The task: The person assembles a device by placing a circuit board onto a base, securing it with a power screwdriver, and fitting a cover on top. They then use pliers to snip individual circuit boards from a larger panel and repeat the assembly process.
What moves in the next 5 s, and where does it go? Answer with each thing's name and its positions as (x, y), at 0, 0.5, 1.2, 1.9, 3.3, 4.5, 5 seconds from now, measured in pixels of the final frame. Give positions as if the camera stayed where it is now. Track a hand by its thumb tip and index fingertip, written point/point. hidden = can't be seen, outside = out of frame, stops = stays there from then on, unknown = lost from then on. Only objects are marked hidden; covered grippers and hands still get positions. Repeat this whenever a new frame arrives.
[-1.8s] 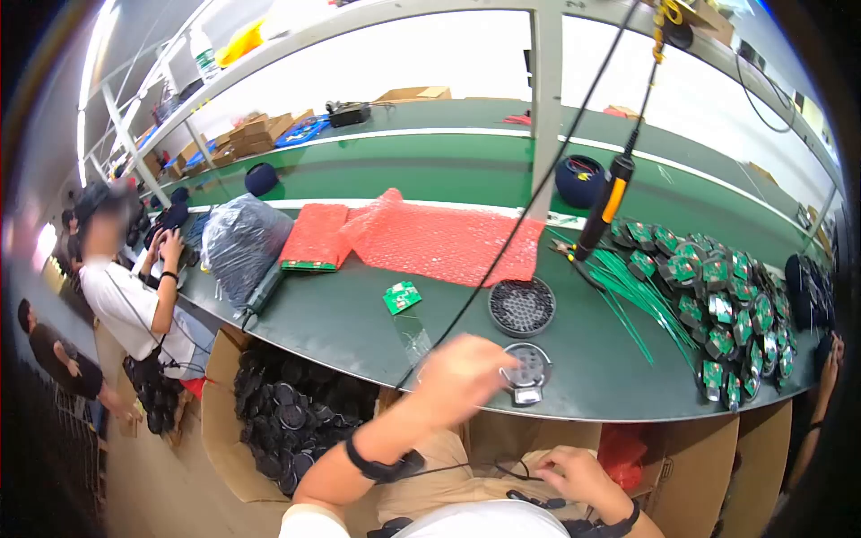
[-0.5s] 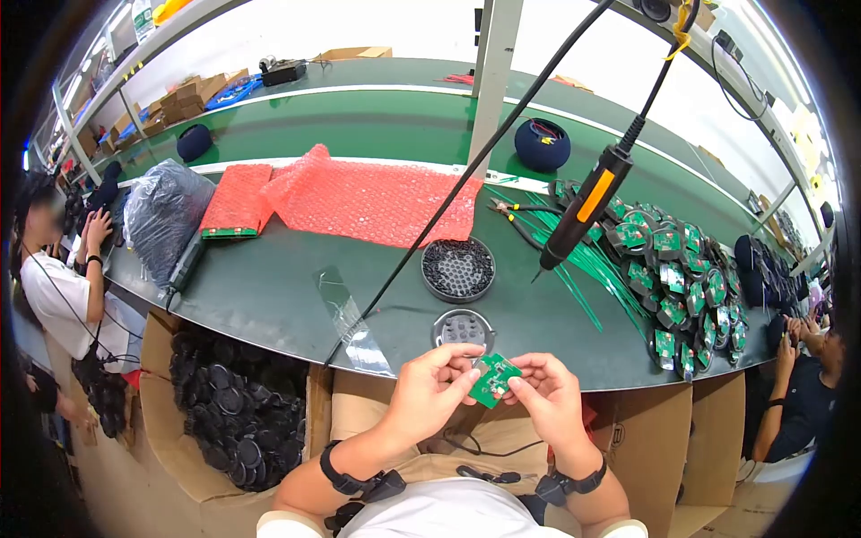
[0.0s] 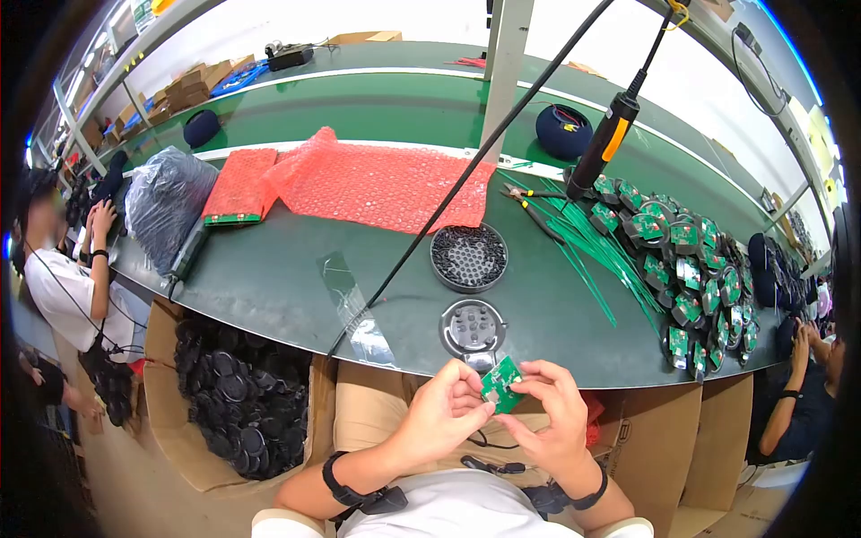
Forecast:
small green circuit board: (502, 386) (538, 344) (511, 343) (511, 343) (505, 342) (511, 333) (517, 329)
round black plastic base: (472, 331) (477, 330) (504, 345) (505, 344) (502, 344) (505, 342) (513, 342)
left hand: (490, 406)/(478, 388) (477, 376)/(468, 342) (496, 393)/(510, 344) (498, 391)/(507, 343) (488, 371)/(504, 341) (488, 378)/(498, 345) (500, 348)/(506, 323)
right hand: (497, 417)/(518, 385) (540, 374)/(550, 347) (534, 438)/(538, 432) outside/(553, 519) (545, 494)/(546, 490) (524, 363)/(518, 334) (517, 352)/(520, 323)

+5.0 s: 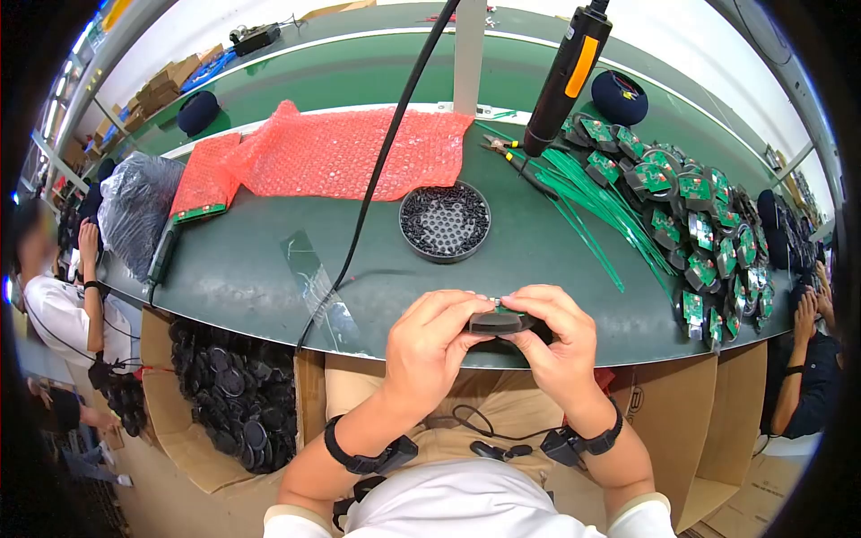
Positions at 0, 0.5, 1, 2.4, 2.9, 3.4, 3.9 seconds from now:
small green circuit board: (498, 309) (502, 314) (501, 314) (492, 317) (483, 332) stops
left hand: (484, 329)/(487, 300) (485, 332)/(494, 296) (486, 329)/(491, 298) (457, 331)/(487, 307) (480, 378)/(484, 341) (483, 392)/(483, 346) (488, 393)/(482, 345)
right hand: (506, 332)/(505, 298) (508, 334)/(508, 301) (509, 333)/(507, 305) (511, 335)/(504, 320) (502, 370)/(497, 346) (511, 324)/(517, 316) (513, 324)/(522, 318)

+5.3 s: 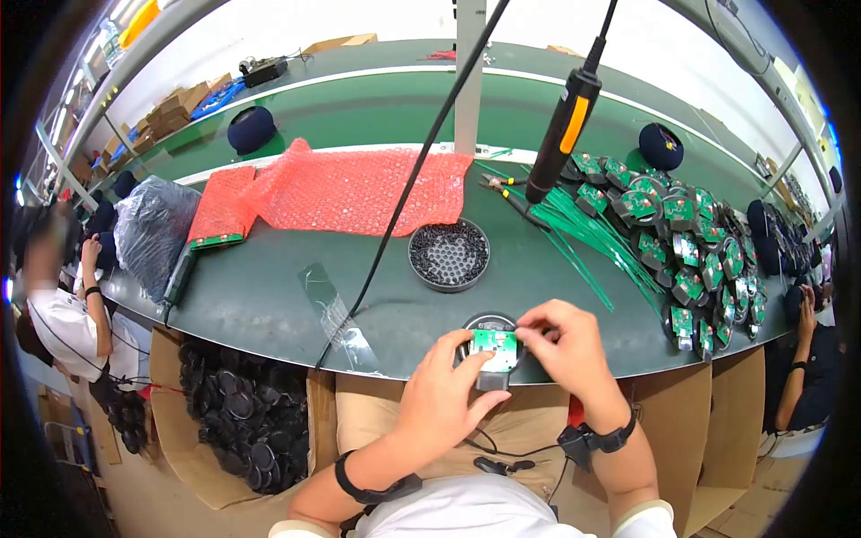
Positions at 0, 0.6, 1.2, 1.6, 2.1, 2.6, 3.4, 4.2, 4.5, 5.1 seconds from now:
round black plastic base: (492, 348) (493, 359) (493, 359) (493, 359) (493, 359) (493, 359) (489, 353) (487, 350) (485, 352) (493, 369)
black and orange power screwdriver: (562, 136) (629, 220) (607, 253) (591, 248) (585, 254) (574, 257) (557, 263) (535, 275) (520, 272) (527, 134)
left hand: (500, 391)/(489, 352) (462, 257)/(459, 251) (459, 271)/(463, 264) (472, 336)/(474, 322) (482, 342)/(481, 328) (482, 347)/(480, 330) (495, 395)/(481, 348) (496, 394)/(481, 347) (493, 394)/(481, 348) (471, 396)/(474, 380)
right hand: (525, 327)/(527, 319) (592, 229)/(594, 193) (565, 259)/(561, 218) (537, 245)/(534, 220) (520, 263)/(525, 230) unknown

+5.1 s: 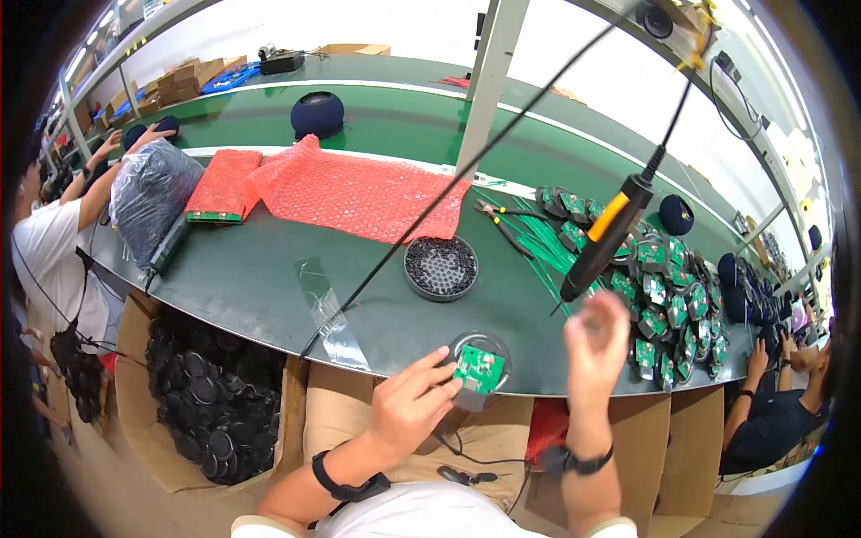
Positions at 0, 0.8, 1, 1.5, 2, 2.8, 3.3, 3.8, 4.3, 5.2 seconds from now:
small green circuit board: (479, 369) (486, 391) (498, 393) hidden hidden hidden hidden hidden hidden hidden
round black plastic base: (478, 370) (486, 401) (495, 400) (711, 299) hidden hidden hidden hidden hidden hidden
green circuit board panel: (213, 217) (213, 217) (213, 217) (213, 217) (213, 217) (213, 217) (223, 213) (221, 191) (205, 185) (196, 155)
left hand: (449, 398)/(456, 381) (478, 418)/(464, 390) (481, 417)/(470, 392) (432, 336)/(431, 323) (431, 336)/(424, 332) (252, 248)/(250, 243) (225, 208)/(237, 194) (240, 205)/(240, 202) (177, 195)/(173, 185) (182, 186)/(161, 178)
right hand: (562, 325)/(589, 291) (510, 402)/(506, 381) (513, 403)/(522, 390) (716, 322)/(719, 322) (695, 285)/(698, 277) (518, 353)/(517, 353) stops

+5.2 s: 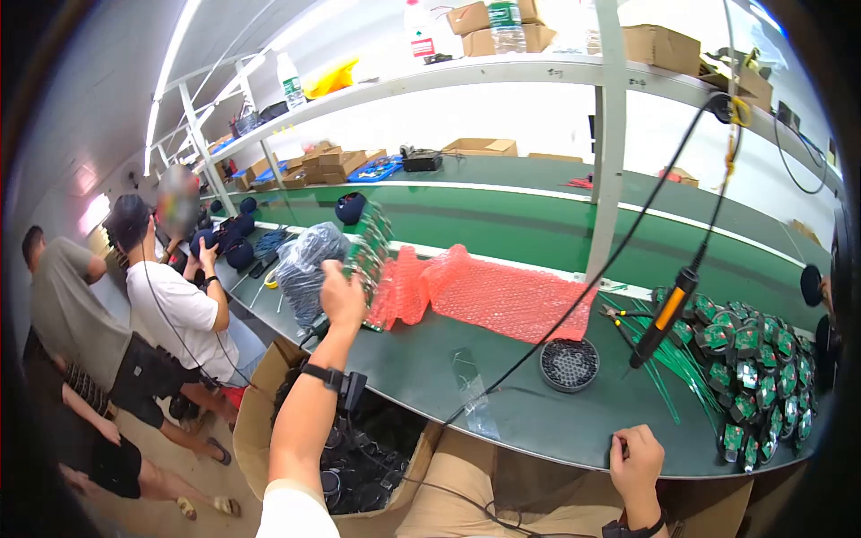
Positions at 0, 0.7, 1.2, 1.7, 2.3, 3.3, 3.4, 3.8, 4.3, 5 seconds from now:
green circuit board panel: (369, 252) (573, 458) (563, 457) (557, 454) (597, 455) (617, 460) (617, 461) (618, 462) (617, 465) (616, 473)
yellow and black pliers: (620, 317) (620, 317) (620, 318) (709, 306) (650, 494) (623, 536) (623, 537) outside (633, 528) (630, 537)
left hand: (356, 275)/(337, 264) (542, 492)/(542, 462) (538, 486)/(539, 456) (540, 472)/(539, 450) (583, 476)/(580, 449) (600, 490)/(601, 449) (599, 490)/(601, 450) (603, 488)/(601, 449) (601, 491)/(598, 453) (598, 454)/(606, 450)
right hand: (618, 441)/(620, 439) (592, 481)/(599, 448) (645, 343)/(652, 341) (715, 315)/(704, 308) (630, 516)/(641, 487) outside/(607, 536) outside/(608, 535) outside outside/(614, 527) outside/(605, 533)

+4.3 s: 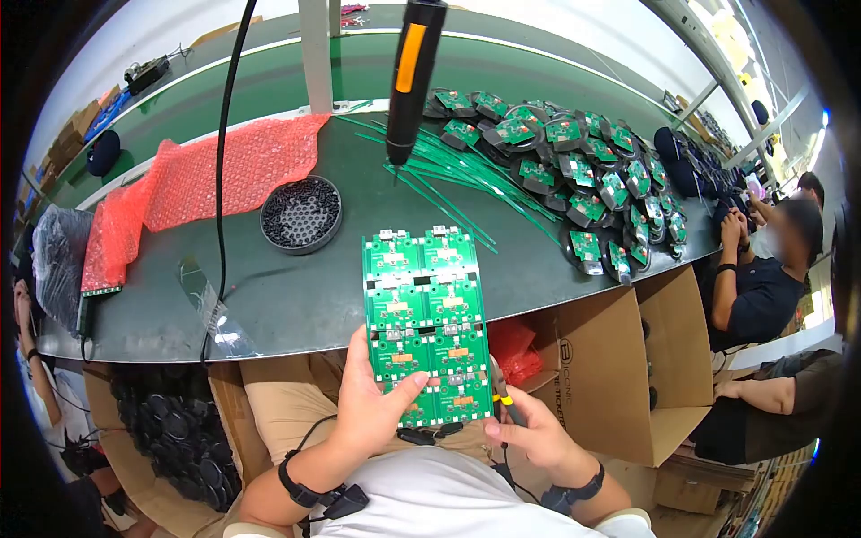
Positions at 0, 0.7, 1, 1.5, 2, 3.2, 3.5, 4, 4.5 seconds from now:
green circuit board panel: (426, 328) (426, 345) (415, 341) (420, 348) (424, 356) (401, 361) (370, 381) (439, 281) (409, 326)
yellow and black pliers: (503, 398) (503, 418) (496, 391) (495, 389) (496, 351) (493, 172) (506, 202) (552, 333) (489, 398)
left hand: (423, 373)/(391, 320) (382, 329)/(396, 316) (373, 333)/(383, 319) (382, 340)/(393, 327) (387, 348)/(396, 332) (354, 327)/(365, 304) (377, 354)/(399, 327) (321, 308)/(413, 288) (402, 363)/(366, 313)
right hand: (485, 426)/(477, 402) (488, 444)/(468, 419) (487, 418)/(474, 388) (482, 410)/(470, 386) (489, 372)/(476, 359) (493, 203)/(494, 186) (489, 230)/(490, 224) (504, 358)/(506, 321) (472, 413)/(467, 402)

